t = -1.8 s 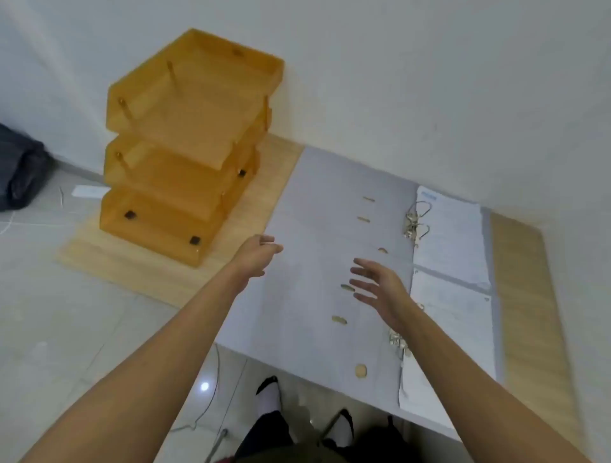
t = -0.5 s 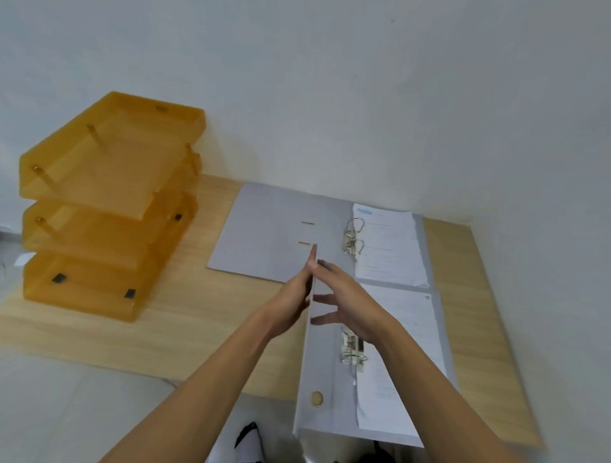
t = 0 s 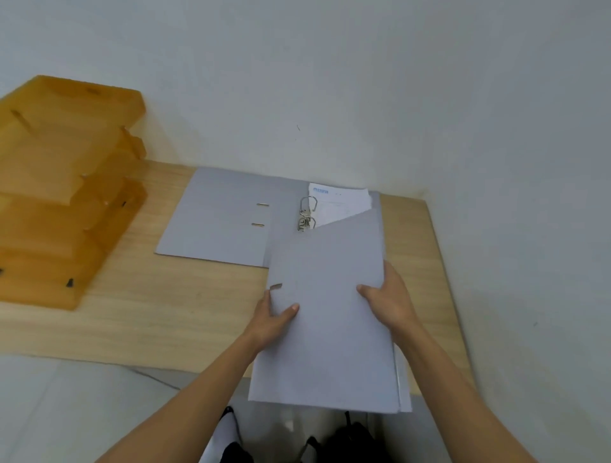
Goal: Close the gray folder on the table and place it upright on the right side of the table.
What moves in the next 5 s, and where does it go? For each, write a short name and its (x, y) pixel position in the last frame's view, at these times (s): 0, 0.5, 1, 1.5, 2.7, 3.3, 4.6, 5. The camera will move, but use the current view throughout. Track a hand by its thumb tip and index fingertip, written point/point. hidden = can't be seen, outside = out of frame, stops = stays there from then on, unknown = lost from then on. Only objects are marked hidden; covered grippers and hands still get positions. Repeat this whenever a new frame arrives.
gray lever-arch folder: (329, 315) (344, 325) (341, 328) (340, 327) (410, 275) (446, 225) (452, 204) (448, 204)
left hand: (298, 304)/(280, 290) (314, 335)/(291, 320) (315, 339)/(295, 318) (310, 323)/(299, 323) (446, 284)/(440, 253) (437, 263)/(438, 220) (484, 238)/(456, 192) (464, 241)/(452, 198)
right hand: (360, 288)/(363, 265) (377, 326)/(393, 300) (341, 330)/(360, 301) (321, 332)/(351, 300) (454, 234)/(431, 231) (458, 259)/(475, 227) (481, 245)/(483, 234) (486, 243)/(481, 234)

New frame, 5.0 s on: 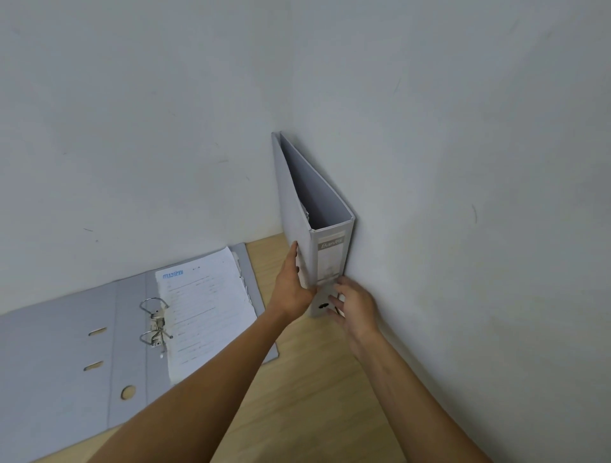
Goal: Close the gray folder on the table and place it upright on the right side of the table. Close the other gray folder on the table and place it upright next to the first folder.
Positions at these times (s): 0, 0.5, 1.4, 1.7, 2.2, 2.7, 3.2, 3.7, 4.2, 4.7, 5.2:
gray lever-arch folder: (314, 229) (335, 223) stops
gray lever-arch folder: (129, 339) (129, 339) (129, 339) (133, 347) (100, 351) (138, 337) (175, 316) (206, 332) (198, 338) (197, 339) (205, 328)
left hand: (321, 288)/(293, 243) (231, 330)/(226, 304) outside outside outside outside/(15, 345) (98, 362)/(101, 347) (137, 381)/(106, 363) (145, 375)/(124, 360) (130, 358)/(136, 363) (129, 328)/(166, 331)
right hand: (336, 289)/(332, 277) (264, 325)/(260, 313) (62, 424)/(76, 404) (48, 431)/(63, 409) outside outside (143, 321)/(151, 290) (229, 338)/(238, 304) (190, 370)/(203, 323) (181, 362)/(201, 337) (154, 319)/(194, 308)

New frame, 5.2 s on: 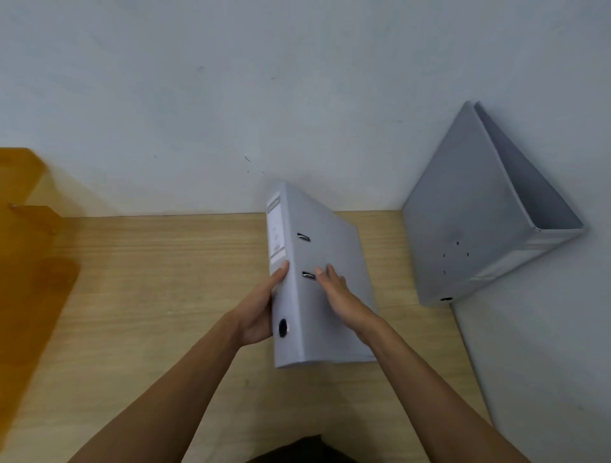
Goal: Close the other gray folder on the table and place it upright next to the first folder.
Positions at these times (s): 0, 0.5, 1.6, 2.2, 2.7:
gray lever-arch folder: (317, 282) (349, 245) (419, 227) (423, 216) (424, 216)
left hand: (292, 266)/(310, 278) (369, 299)/(360, 258) (419, 305)/(399, 240) (421, 289)/(405, 230) (422, 292)/(406, 231)
right hand: (316, 265)/(329, 263) (353, 267)/(370, 233) (444, 295)/(448, 286) (453, 276)/(452, 280) (454, 276)/(451, 281)

